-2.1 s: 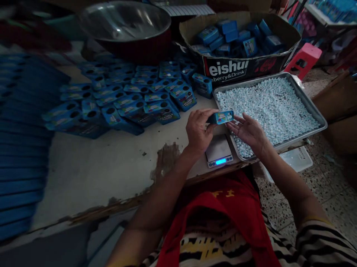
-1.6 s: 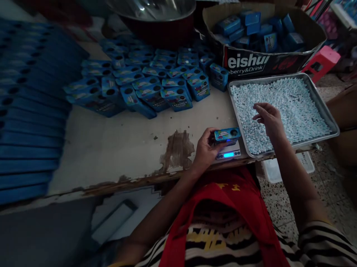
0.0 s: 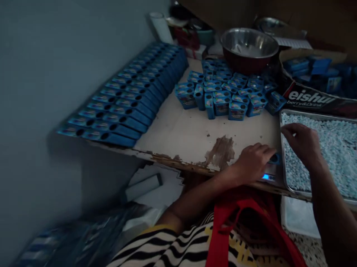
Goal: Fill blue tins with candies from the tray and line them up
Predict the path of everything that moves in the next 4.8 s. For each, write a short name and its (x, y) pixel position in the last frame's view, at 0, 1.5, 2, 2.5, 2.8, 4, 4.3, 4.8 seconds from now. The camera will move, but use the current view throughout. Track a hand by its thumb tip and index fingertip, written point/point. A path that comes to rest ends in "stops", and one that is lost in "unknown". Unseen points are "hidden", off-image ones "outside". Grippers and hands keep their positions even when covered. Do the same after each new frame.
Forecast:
blue candy tin: (271, 159) hidden (148, 147) stops
blue candy tin: (238, 111) (274, 151) (268, 158) (268, 158) (268, 158) (311, 134) (307, 137) (302, 134)
right hand: (281, 131)/(278, 132) (281, 154)/(280, 155) (296, 164)/(296, 159) (295, 161)/(294, 151) (301, 159)/(300, 157) (305, 135)/(301, 136) (304, 136)/(301, 135) (302, 134)/(299, 133)

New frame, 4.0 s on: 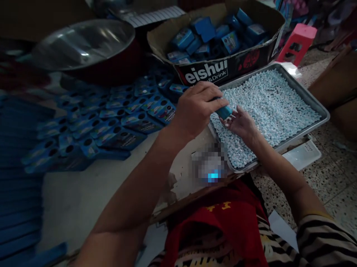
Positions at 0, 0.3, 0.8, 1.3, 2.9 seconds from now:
blue candy tin: (221, 108) (223, 112) (215, 113) (199, 153) (203, 157)
left hand: (218, 102)/(227, 103) (221, 106)/(227, 107) (208, 110)/(212, 106) (205, 156)/(190, 150) (189, 172)/(172, 164)
right hand: (236, 105)/(231, 108) (235, 106)/(230, 108) (231, 105)/(227, 107) (224, 114)/(224, 109) (208, 114)/(215, 117)

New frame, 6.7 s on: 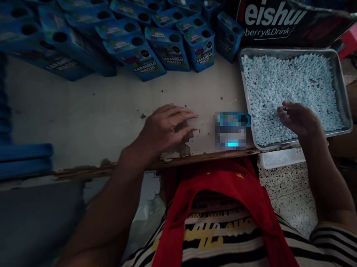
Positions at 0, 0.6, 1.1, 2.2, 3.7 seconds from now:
blue candy tin: (233, 122) (247, 101) (272, 77) (232, 119) (234, 119)
left hand: (194, 125)/(197, 118) (239, 94)/(249, 93) (273, 68)/(278, 70) (187, 128)/(173, 114) (238, 131)/(232, 105)
right hand: (281, 106)/(284, 105) (271, 72)/(269, 82) (273, 66)/(261, 81) (269, 84)/(275, 77) (269, 103)/(269, 106)

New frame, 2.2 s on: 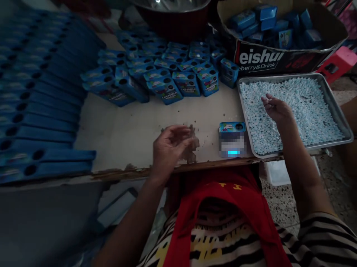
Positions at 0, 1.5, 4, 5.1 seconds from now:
blue candy tin: (231, 131) (233, 130) hidden (76, 143)
blue candy tin: (187, 83) (187, 83) (187, 83) (243, 107)
left hand: (194, 138)/(184, 128) (237, 140)/(231, 118) unknown
right hand: (263, 101)/(268, 96) (262, 116)/(264, 119) (265, 124)/(265, 124) (264, 97)/(261, 105)

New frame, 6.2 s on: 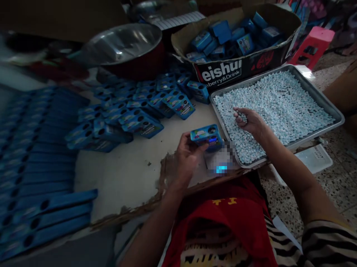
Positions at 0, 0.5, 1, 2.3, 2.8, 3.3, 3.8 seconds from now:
blue candy tin: (206, 136) (211, 149) stops
left hand: (208, 142)/(197, 135) (187, 165)/(172, 153) (166, 168)/(154, 164) (175, 171)/(169, 160) (178, 169)/(175, 161) (182, 165)/(180, 157) (192, 161)/(188, 155)
right hand: (235, 110)/(235, 108) (233, 108)/(238, 109) (242, 114)/(249, 113) (214, 142)/(211, 139) (230, 133)/(229, 130) (247, 134)/(247, 132) (223, 142)/(219, 144)

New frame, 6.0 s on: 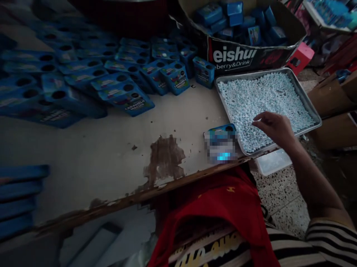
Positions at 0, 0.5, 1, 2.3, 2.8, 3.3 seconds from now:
blue candy tin: (221, 136) (221, 136) (221, 136) (229, 115) (165, 116) outside
right hand: (250, 127)/(250, 122) (251, 120)/(250, 117) (252, 121)/(254, 118) (246, 105)/(240, 114) unknown

